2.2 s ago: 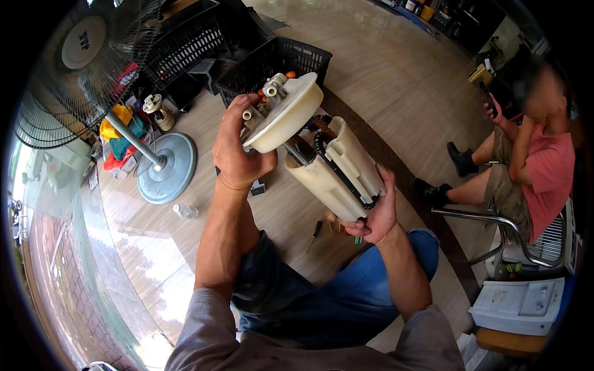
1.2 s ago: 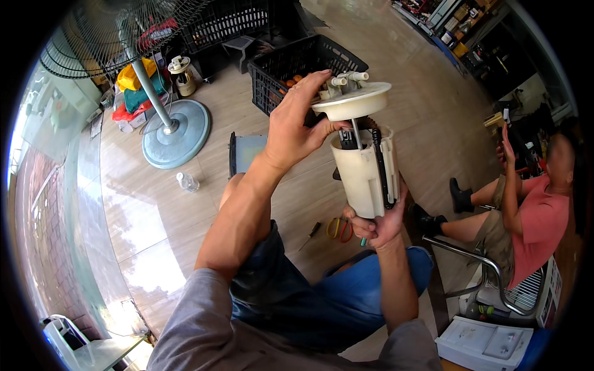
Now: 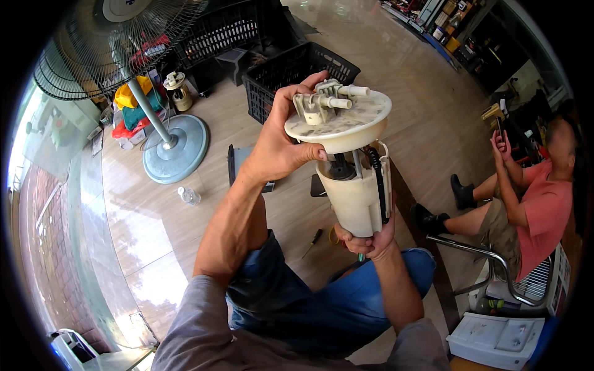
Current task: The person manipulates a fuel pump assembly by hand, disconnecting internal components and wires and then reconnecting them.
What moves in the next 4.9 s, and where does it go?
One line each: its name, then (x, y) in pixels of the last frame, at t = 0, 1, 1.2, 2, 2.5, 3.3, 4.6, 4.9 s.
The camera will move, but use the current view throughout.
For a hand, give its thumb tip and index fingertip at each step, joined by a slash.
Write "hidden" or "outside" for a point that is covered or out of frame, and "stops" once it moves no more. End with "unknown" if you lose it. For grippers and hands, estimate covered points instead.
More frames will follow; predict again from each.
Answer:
cream plastic fuel pump assembly: (351, 167) (353, 162) (349, 160) (350, 142) (352, 150) (344, 162) (339, 158) (338, 158)
left hand: (330, 167)/(314, 89) (324, 124)/(330, 103) (314, 118)/(348, 119) (328, 114)/(357, 121) (311, 117)/(358, 125) (301, 129)/(341, 133) (295, 112)/(348, 119) (296, 114)/(350, 120)
right hand: (389, 185)/(337, 196) (386, 188)/(326, 197) (388, 187)/(331, 192) (405, 198)/(333, 201) (354, 226)/(339, 222) (347, 222)/(347, 226) (349, 221)/(363, 206) (350, 218)/(362, 205)

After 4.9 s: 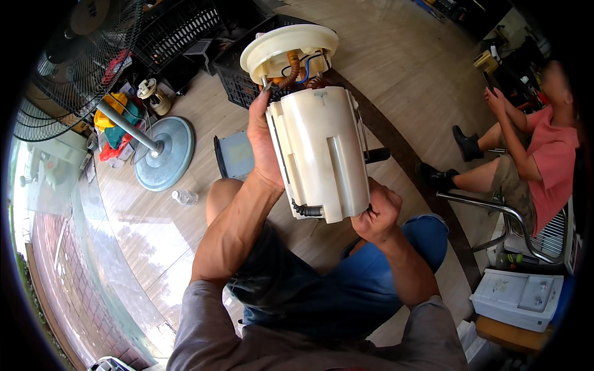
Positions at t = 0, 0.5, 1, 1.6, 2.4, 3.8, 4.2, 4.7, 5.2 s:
cream plastic fuel pump assembly: (313, 130) (308, 133) (306, 137) (302, 145) (300, 146) (353, 232) (366, 282) (351, 303) (343, 305)
left hand: (254, 91)/(318, 84) (244, 98)/(307, 82) (233, 110)/(293, 80) (246, 122)/(312, 84) (244, 125)/(310, 84) (363, 248)/(362, 210) (357, 296)/(372, 247) (352, 312)/(371, 282) (355, 314)/(361, 290)
right hand: (341, 193)/(352, 176) (345, 188)/(346, 174) (341, 189)/(345, 170) (337, 190)/(343, 185) (347, 194)/(342, 179) (416, 241)/(412, 171) (376, 321)/(406, 224) (358, 345)/(409, 272) (354, 341)/(385, 287)

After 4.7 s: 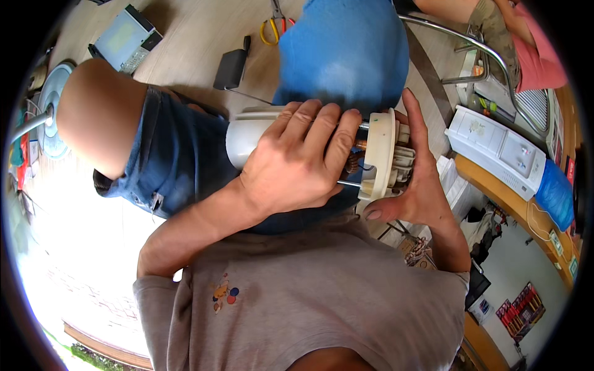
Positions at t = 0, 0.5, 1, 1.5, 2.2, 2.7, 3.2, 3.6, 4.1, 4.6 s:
cream plastic fuel pump assembly: (329, 153) (318, 159) (333, 161) (333, 166) (327, 170) (316, 162) (307, 162) (315, 162) (317, 156) (309, 2)
left hand: (334, 166)/(352, 112) (340, 169)/(339, 128) (339, 171)/(352, 127) (335, 175)/(342, 126) (334, 184)/(343, 123) (314, 176)/(318, 115) (305, 191)/(284, 112) (308, 180)/(310, 119) (311, 174)/(323, 108) (293, 90)/outside
right hand: (363, 222)/(407, 94) (351, 210)/(376, 118) (366, 212)/(392, 120) (360, 218)/(399, 132) (362, 224)/(403, 128) (364, 215)/(396, 120) (369, 213)/(389, 112) (374, 208)/(392, 114) (382, 190)/(392, 86) unknown

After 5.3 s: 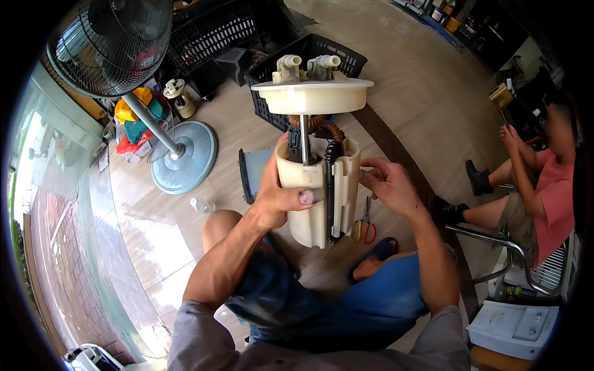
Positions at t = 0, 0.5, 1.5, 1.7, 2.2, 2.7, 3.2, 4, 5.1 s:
cream plastic fuel pump assembly: (317, 160) (317, 156) (359, 192) (355, 186) (344, 169) (351, 166) (355, 153) (346, 133) (357, 132)
left hand: (312, 196)/(309, 136) (310, 167)/(320, 146) (359, 234)/(340, 165) (358, 226)/(334, 158) (353, 205)/(314, 145) (351, 195)/(325, 136) (351, 181)/(331, 131) (345, 166)/(324, 117) (352, 160)/(337, 114)
right hand: (356, 177)/(360, 170) (362, 173)/(358, 168) (381, 164)/(371, 154) (380, 166)/(376, 151) (376, 180)/(382, 163) (366, 185)/(374, 171) (356, 161)/(376, 138) (346, 136)/(348, 124) (360, 136)/(361, 123)

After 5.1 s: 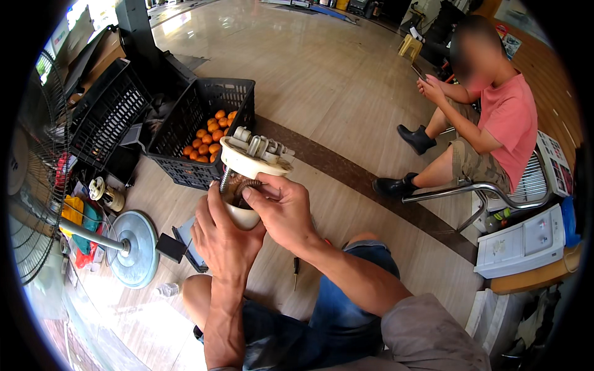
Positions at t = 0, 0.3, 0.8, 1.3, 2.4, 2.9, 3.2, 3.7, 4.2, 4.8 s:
cream plastic fuel pump assembly: (243, 187) (248, 192) (254, 194) (259, 198) (254, 234) (253, 238) (252, 235) (254, 236) (261, 235) (254, 233)
left hand: (255, 215)/(214, 183) (257, 215)/(216, 183) (266, 221)/(221, 185) (272, 228)/(232, 190) (259, 265)/(225, 224) (257, 268)/(224, 225) (255, 266)/(223, 224) (256, 266)/(227, 226) (263, 265)/(233, 223) (262, 263)/(226, 224)
right hand: (247, 192)/(246, 174) (255, 189)/(251, 175) (261, 193)/(257, 176) (288, 199)/(270, 184) (288, 256)/(255, 229) (269, 246)/(258, 238) (267, 245)/(256, 236) (271, 247)/(269, 242) (277, 243)/(276, 239) (273, 237)/(267, 233)

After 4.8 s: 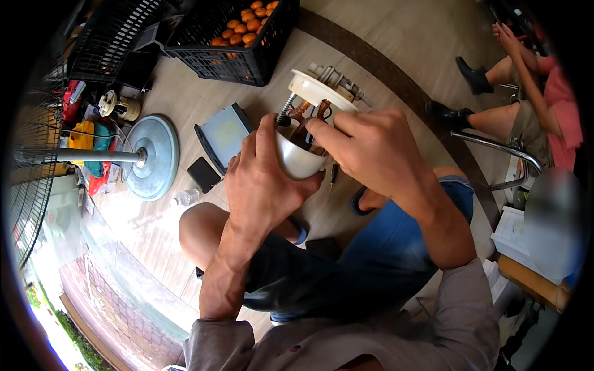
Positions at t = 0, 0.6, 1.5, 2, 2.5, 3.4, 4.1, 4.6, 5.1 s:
cream plastic fuel pump assembly: (308, 130) (280, 118) (253, 102) (274, 81) (267, 90) (256, 101) (263, 101) (258, 96) (276, 90)
left hand: (310, 171)/(269, 114) (319, 148)/(252, 96) (287, 119)/(218, 94) (249, 109)/(218, 76) (205, 110)/(212, 83) (213, 110)/(211, 92) (225, 114)/(214, 92) (185, 111)/(196, 115) (196, 110)/(217, 103)
right hand: (334, 137)/(328, 132) (326, 121)/(319, 102) (348, 117)/(302, 129) (368, 88)/(313, 103) (368, 95)/(317, 108) (360, 88)/(316, 117) (369, 91)/(323, 119) (365, 86)/(321, 107) (384, 83)/(337, 103)

